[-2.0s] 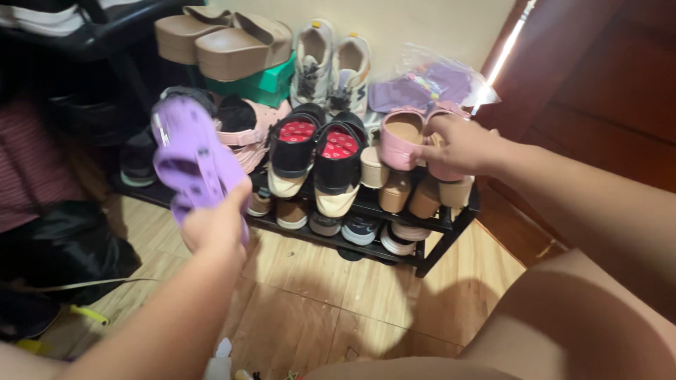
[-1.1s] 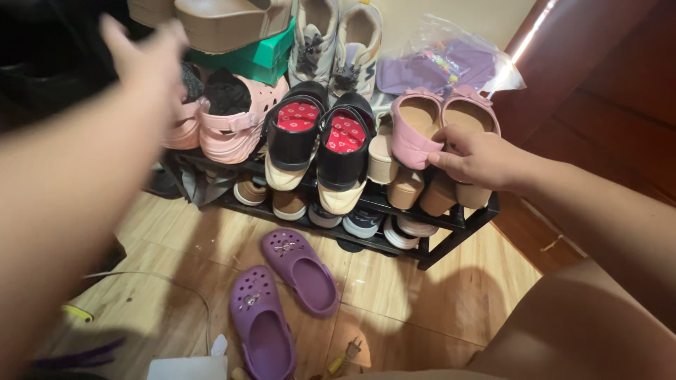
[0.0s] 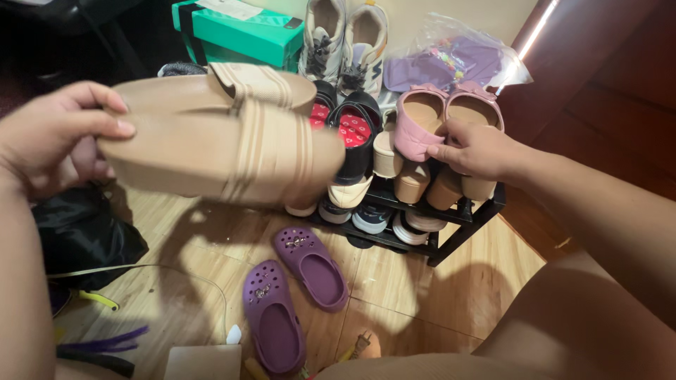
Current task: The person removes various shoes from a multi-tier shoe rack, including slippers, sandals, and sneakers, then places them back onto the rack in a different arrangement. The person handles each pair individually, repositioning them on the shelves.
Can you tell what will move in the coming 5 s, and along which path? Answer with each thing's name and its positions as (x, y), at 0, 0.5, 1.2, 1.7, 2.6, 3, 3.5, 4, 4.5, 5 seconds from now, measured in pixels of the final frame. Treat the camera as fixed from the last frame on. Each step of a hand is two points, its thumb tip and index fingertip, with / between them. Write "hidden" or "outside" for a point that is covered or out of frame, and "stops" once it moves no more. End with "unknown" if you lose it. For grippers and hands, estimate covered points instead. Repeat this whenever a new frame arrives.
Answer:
pair of tan slide sandals: (220, 135) (148, 178) (306, 285) stops
green shoebox: (239, 34) (239, 34) (239, 34) (235, 24) (234, 41) (160, 112) (235, 254) (248, 240) stops
pink clog with fuzzy spotted sock: (180, 71) (180, 71) (180, 71) (180, 71) (180, 71) (180, 71) (180, 71) (180, 71) (190, 83) (178, 88)
left hand: (127, 126)/(118, 110) (42, 121)/(59, 100) (250, 219)/(250, 221) (267, 27)/(267, 50) (233, 60)/(237, 66) (237, 167)/(237, 163) (256, 262)/(257, 267) (223, 173)/(171, 150) (226, 158)/(215, 117) (277, 84)/(265, 63)
right hand: (432, 151)/(440, 140) (430, 151)/(439, 138) (437, 147)/(446, 135) (439, 154)/(447, 138) (438, 153)/(448, 138) (428, 149)/(437, 131) (395, 137)/(399, 109) (391, 148)/(389, 111) (392, 152)/(394, 112) (397, 153)/(392, 113)

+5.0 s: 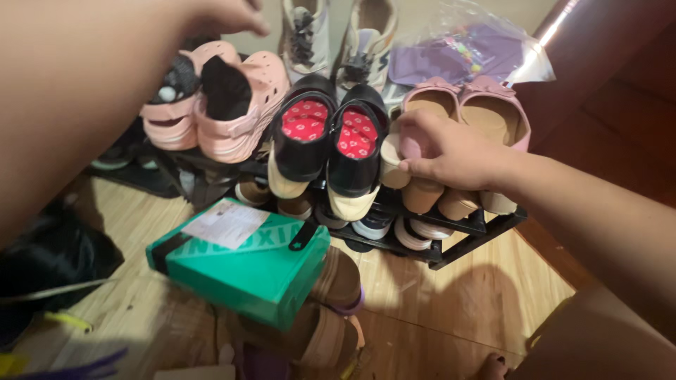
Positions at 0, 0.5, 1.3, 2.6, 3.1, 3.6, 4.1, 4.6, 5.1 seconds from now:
pink clog with black sock: (238, 108) (238, 108) (245, 106) (231, 108) (220, 88) (237, 102) (234, 110) stops
pink clog with fuzzy spotted sock: (177, 103) (177, 103) (177, 103) (177, 103) (177, 103) (177, 103) (155, 108) (160, 109) (112, 122)
white and grey sneaker: (304, 38) (333, 37) (314, 35) stops
left hand: (269, 80)/(257, 55) (315, 49)/(302, 44) (242, 68)/(232, 45) (235, 148)/(220, 133) (211, 100)/(196, 90) (236, 121)/(238, 114) (189, 94)/(150, 51) (187, 103)/(173, 45) (244, 145)/(217, 119)
right hand: (405, 170)/(401, 123) (405, 170)/(402, 121) (405, 170)/(400, 121) (364, 229)/(355, 174) (367, 223)/(360, 173) (371, 233)/(359, 190) (378, 227)/(368, 186) (396, 228)/(388, 190) (406, 235)/(399, 196)

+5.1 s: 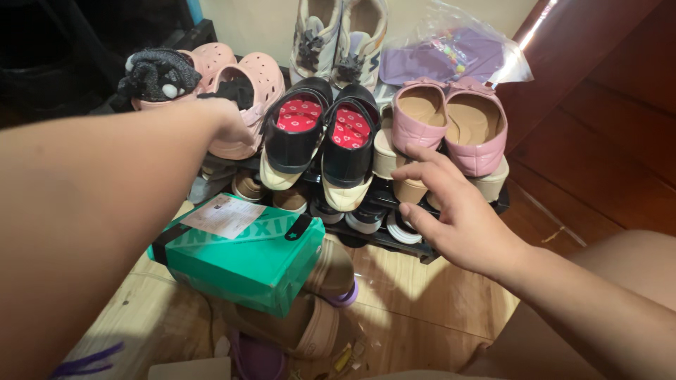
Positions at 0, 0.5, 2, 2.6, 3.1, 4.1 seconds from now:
green shoebox: (239, 251) (239, 251) (213, 274) (107, 194) (80, 207) (191, 6)
pink clog with black sock: (243, 103) (248, 121) stops
left hand: (252, 142)/(226, 120) (179, 168)/(175, 162) (233, 258)/(253, 273) (168, 207)/(179, 215) (117, 201)/(145, 216) (174, 7)/(208, 41)
right hand: (404, 212)/(397, 177) (391, 210)/(383, 171) (383, 247)/(375, 204) (383, 257)/(374, 215) (385, 257)/(379, 215) (384, 248)/(377, 211)

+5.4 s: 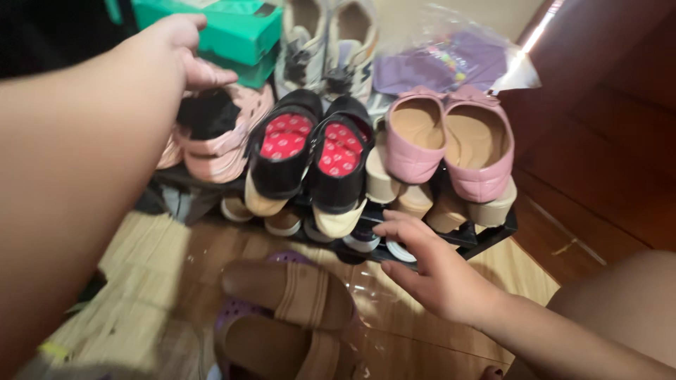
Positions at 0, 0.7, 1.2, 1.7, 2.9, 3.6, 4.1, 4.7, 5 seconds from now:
pair of purple clogs: (248, 308) (248, 308) (248, 308) (248, 308) (248, 308) (248, 308) (274, 324) (244, 293) (244, 288)
pair of tan slide sandals: (283, 322) (283, 322) (283, 322) (298, 331) (363, 348) stops
green shoebox: (217, 32) (201, 92) stops
left hand: (181, 6)/(198, 33) (291, 325)/(290, 321) (307, 323)/(291, 296) (332, 330)/(328, 333) (305, 290)/(308, 293) (305, 344)/(316, 317) (290, 352)/(308, 323) (241, 279)/(241, 266) (232, 263)/(236, 251)
right hand: (382, 268)/(375, 232) (391, 310)/(381, 272) (405, 317)/(395, 279) (394, 328)/(381, 289) (380, 327)/(364, 294) (346, 306)/(328, 277) (340, 300)/(325, 273) (337, 290)/(320, 261) (322, 287)/(312, 245)

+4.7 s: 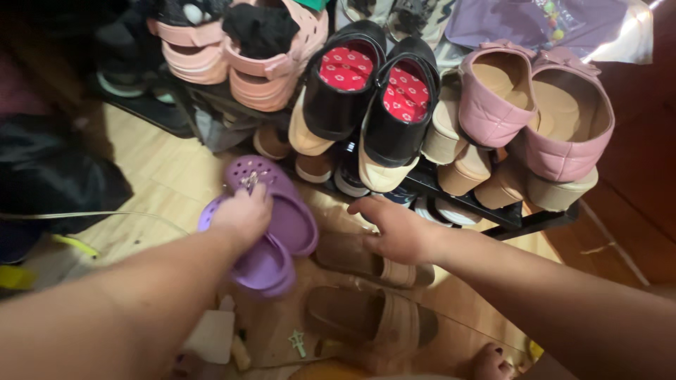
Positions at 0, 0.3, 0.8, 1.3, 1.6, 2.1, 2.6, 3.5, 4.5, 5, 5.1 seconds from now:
pair of purple clogs: (262, 227) (269, 219) (278, 241) (283, 273) (257, 255) (267, 229) (284, 101) outside (386, 25) (389, 19) (395, 21)
left hand: (258, 214)/(259, 202) (256, 194)/(261, 182) (274, 199)/(274, 183) (284, 202)/(276, 163) (270, 182)/(276, 155) (259, 174)/(293, 121) (239, 57)/(287, 23) (404, 41)/(419, 17) (364, 81)/outside (422, 116)/(424, 45) (429, 98)/(425, 44)
right hand: (362, 240)/(348, 208) (351, 234)/(344, 189) (339, 277)/(331, 207) outside/(296, 267) outside/(296, 300) outside/(318, 290) (356, 295)/(362, 222) (367, 114)/(390, 44) (473, 44)/outside (478, 61)/outside (482, 68)/outside

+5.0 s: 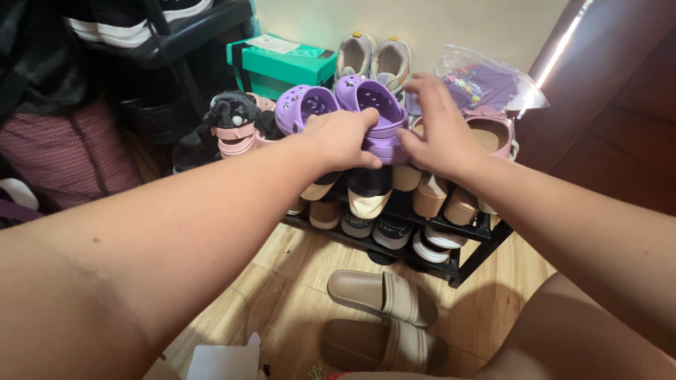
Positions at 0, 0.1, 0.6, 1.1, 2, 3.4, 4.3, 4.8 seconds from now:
pair of purple clogs: (346, 118) (349, 119) (309, 46) (291, 48) (280, 50) (280, 64) hidden hidden
pair of tan slide sandals: (382, 322) (382, 322) (382, 322) (382, 322) (382, 322) (382, 322) (384, 332) (352, 296)
left hand: (375, 167)/(369, 128) (375, 156)/(369, 128) (292, 74)/(297, 48) (272, 75)/(280, 54) (279, 84)/(274, 43) (351, 343)/(345, 336) (415, 321)/(423, 341) (342, 279)/(358, 284)
right hand: (401, 132)/(410, 86) (413, 136)/(433, 93) (414, 158)/(432, 144) (420, 162)/(439, 157) (418, 160)/(437, 150) (511, 167)/(515, 161) (495, 189)/(515, 179) (500, 183)/(518, 175)

